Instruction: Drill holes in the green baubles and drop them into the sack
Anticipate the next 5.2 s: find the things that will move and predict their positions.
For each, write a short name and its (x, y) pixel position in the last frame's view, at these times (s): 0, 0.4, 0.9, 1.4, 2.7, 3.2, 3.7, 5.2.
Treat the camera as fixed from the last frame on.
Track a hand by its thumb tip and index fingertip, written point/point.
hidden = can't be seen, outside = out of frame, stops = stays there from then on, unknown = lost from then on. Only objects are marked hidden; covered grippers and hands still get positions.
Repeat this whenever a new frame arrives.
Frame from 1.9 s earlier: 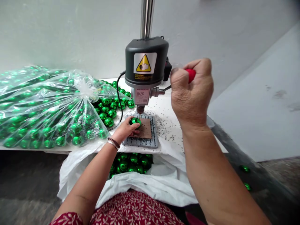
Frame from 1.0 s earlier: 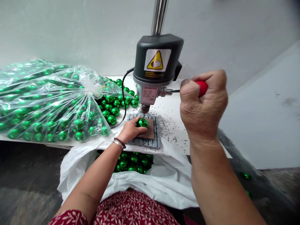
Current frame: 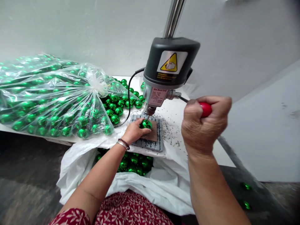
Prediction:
drill press lever with red knob: (205, 109) (198, 116) (207, 104) (217, 81) hidden (213, 89) (215, 87) (221, 69)
shiny green bauble: (146, 126) (146, 125) (146, 125) (135, 137) hidden hidden hidden hidden
shiny green bauble: hidden hidden hidden hidden (125, 126) (130, 128) (141, 123) (143, 123)
left hand: (150, 130)/(147, 121) (150, 131)/(148, 123) (149, 131)/(147, 124) (137, 146)/(138, 134) (126, 125)/(127, 119) (135, 134)/(130, 122) (146, 122)/(144, 121) (147, 127)/(145, 118)
right hand: (193, 102)/(196, 106) (187, 109)/(191, 111) (193, 97)/(196, 99) (199, 77)/(206, 80) unknown

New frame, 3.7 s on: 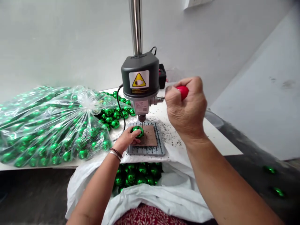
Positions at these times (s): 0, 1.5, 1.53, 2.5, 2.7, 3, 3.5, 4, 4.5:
drill press lever with red knob: (182, 92) (182, 77) (181, 77) (183, 105) (182, 110) (180, 117) (183, 100) (185, 88) (184, 91)
shiny green bauble: (137, 132) (140, 131) (140, 131) (143, 133) (144, 132) (144, 133) (143, 132) (131, 188) hidden
left hand: (141, 130)/(141, 129) (144, 135)/(141, 126) (144, 136)/(142, 126) (148, 138)/(145, 128) (148, 137)/(145, 128) (148, 138)/(144, 126) (147, 138)/(144, 128) (122, 134)/(121, 128) (120, 129)/(120, 121)
right hand: (169, 86)/(174, 90) (166, 73)/(180, 77) (166, 73)/(181, 77) (173, 101)/(176, 103) (172, 106)/(174, 108) (171, 111)/(172, 113) (170, 98)/(173, 101) (170, 86)/(175, 88) (170, 88)/(175, 90)

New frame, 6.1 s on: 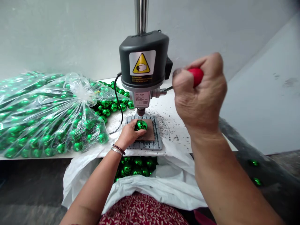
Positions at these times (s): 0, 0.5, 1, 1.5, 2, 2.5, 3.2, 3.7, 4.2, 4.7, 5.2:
drill press lever with red knob: (195, 76) (188, 107) (178, 124) (197, 63) (196, 66) (196, 65) (193, 61) (191, 59) (194, 59) stops
shiny green bauble: (142, 126) (139, 127) (138, 127) (130, 137) (133, 189) hidden hidden hidden hidden hidden hidden
shiny green bauble: hidden hidden hidden hidden hidden hidden (116, 121) (129, 130) (128, 130) stops
left hand: (144, 131)/(141, 122) (144, 131)/(142, 125) (144, 131)/(142, 125) (138, 143)/(137, 131) (113, 120)/(116, 115) (114, 109)/(110, 104) (114, 124)/(117, 115) (128, 130)/(129, 121) (123, 125)/(131, 127) (134, 136)/(129, 124) (120, 125)/(125, 120)
right hand: (180, 70)/(187, 75) (176, 99)/(177, 102) (170, 115)/(171, 116) (182, 61)/(182, 67) (178, 63)/(183, 69) (174, 63)/(183, 69) (173, 55)/(182, 66) (173, 51)/(181, 64) (174, 48)/(184, 63) (177, 49)/(180, 63) (177, 51)/(183, 62)

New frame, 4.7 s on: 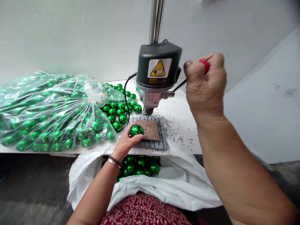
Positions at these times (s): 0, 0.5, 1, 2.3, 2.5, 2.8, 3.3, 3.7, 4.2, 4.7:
drill press lever with red knob: (204, 67) (204, 67) (204, 67) (205, 67) (206, 68) (206, 67) (204, 68) (204, 67) (203, 67) (201, 90)
shiny green bauble: (137, 131) (135, 131) (138, 130) (142, 124) (143, 124) (148, 126) (145, 124) (144, 124) (147, 126) (147, 126)
left hand: (142, 135)/(136, 124) (129, 124)/(133, 120) (131, 124)/(141, 125) (147, 127)/(143, 120) (148, 128)/(143, 120) (152, 132)/(149, 121) (148, 125)/(146, 120) (147, 124)/(144, 120) (150, 130)/(148, 120) (151, 131)/(148, 122)
right hand: (190, 58)/(191, 69) (190, 59)/(193, 68) (190, 60)/(194, 69) (188, 62)/(201, 69) (189, 61)/(199, 68) (189, 62)/(200, 68) (187, 61)/(198, 68) (186, 61)/(198, 68) (187, 64)/(198, 69) (191, 87)/(191, 92)

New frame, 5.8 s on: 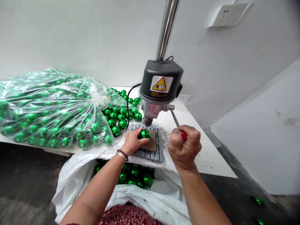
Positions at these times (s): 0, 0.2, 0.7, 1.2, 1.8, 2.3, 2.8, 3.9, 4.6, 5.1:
drill press lever with red knob: (183, 135) (200, 105) (205, 91) (205, 93) (208, 94) (204, 93) (204, 93) (201, 106) (199, 117) (190, 131)
shiny green bauble: (145, 135) (144, 135) (133, 164) hidden hidden hidden hidden hidden hidden hidden
shiny green bauble: hidden hidden hidden hidden (122, 120) (129, 125) (138, 130) (144, 134) stops
left hand: (148, 140)/(146, 132) (148, 141)/(146, 133) (134, 154)/(135, 142) (126, 123)/(125, 122) (127, 123)/(122, 120) (133, 124)/(134, 125) (142, 133)/(141, 128) (147, 142)/(146, 130) stops
right hand: (176, 130)/(176, 129) (188, 102)/(187, 107) (192, 88)/(193, 91) (191, 88)/(192, 91) (192, 90)/(194, 92) (190, 88)/(192, 91) (188, 87)/(191, 91) (188, 102)/(192, 104) (186, 107)/(188, 117) (181, 122)/(182, 125)

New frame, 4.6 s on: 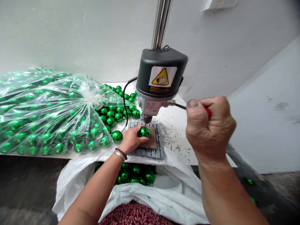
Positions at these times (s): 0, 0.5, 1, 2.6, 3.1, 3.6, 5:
drill press lever with red knob: (206, 112) (195, 128) (191, 130) hidden hidden hidden (199, 73)
shiny green bauble: (144, 133) (144, 133) (144, 127) stops
shiny green bauble: (117, 136) (117, 136) (117, 136) (117, 136) (117, 136) (117, 136) (118, 148)
left hand: (148, 139)/(145, 128) (147, 139)/(146, 128) (133, 140)/(137, 142) unknown
right hand: (191, 102)/(193, 113) (185, 119)/(186, 122) (181, 126)/(181, 127) unknown

